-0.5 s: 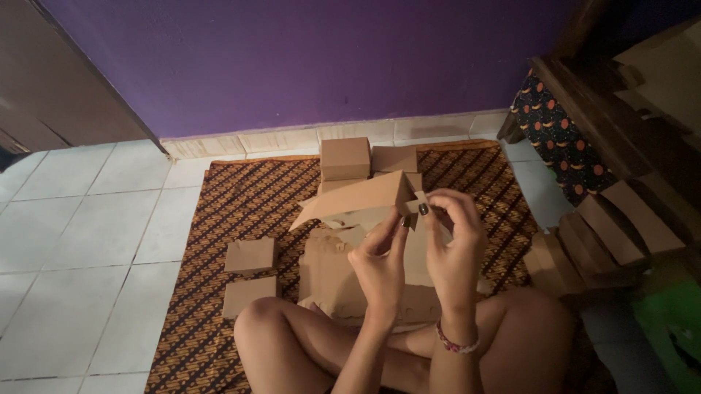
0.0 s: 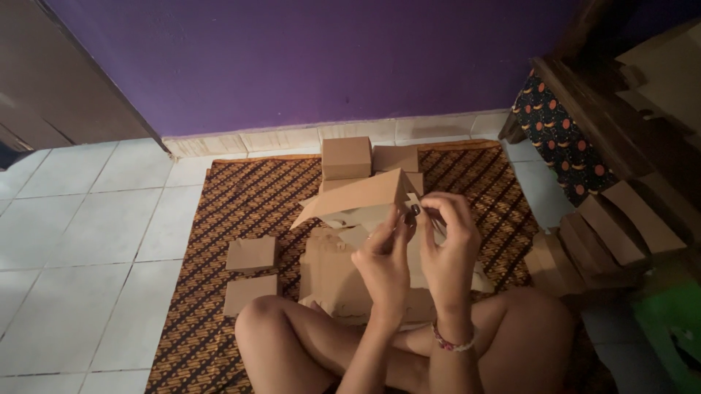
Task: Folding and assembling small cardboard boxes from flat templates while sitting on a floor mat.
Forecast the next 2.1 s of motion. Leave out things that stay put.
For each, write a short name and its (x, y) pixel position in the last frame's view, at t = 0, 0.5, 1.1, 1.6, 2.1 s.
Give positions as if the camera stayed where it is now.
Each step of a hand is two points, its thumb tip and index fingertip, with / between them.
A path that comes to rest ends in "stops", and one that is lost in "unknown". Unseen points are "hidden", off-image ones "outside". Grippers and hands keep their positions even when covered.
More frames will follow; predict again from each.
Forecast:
partly folded brown cardboard box template: (363, 199) (361, 202) (361, 205) (393, 211) (407, 228)
left hand: (401, 224)/(391, 205) (405, 227)/(397, 205) (403, 226)/(404, 198) (323, 244)/(350, 226) (375, 262)/(386, 252)
right hand: (422, 208)/(419, 209) (410, 210)/(408, 212) (428, 204)/(426, 203) (465, 215)/(469, 209) (489, 229)/(483, 199)

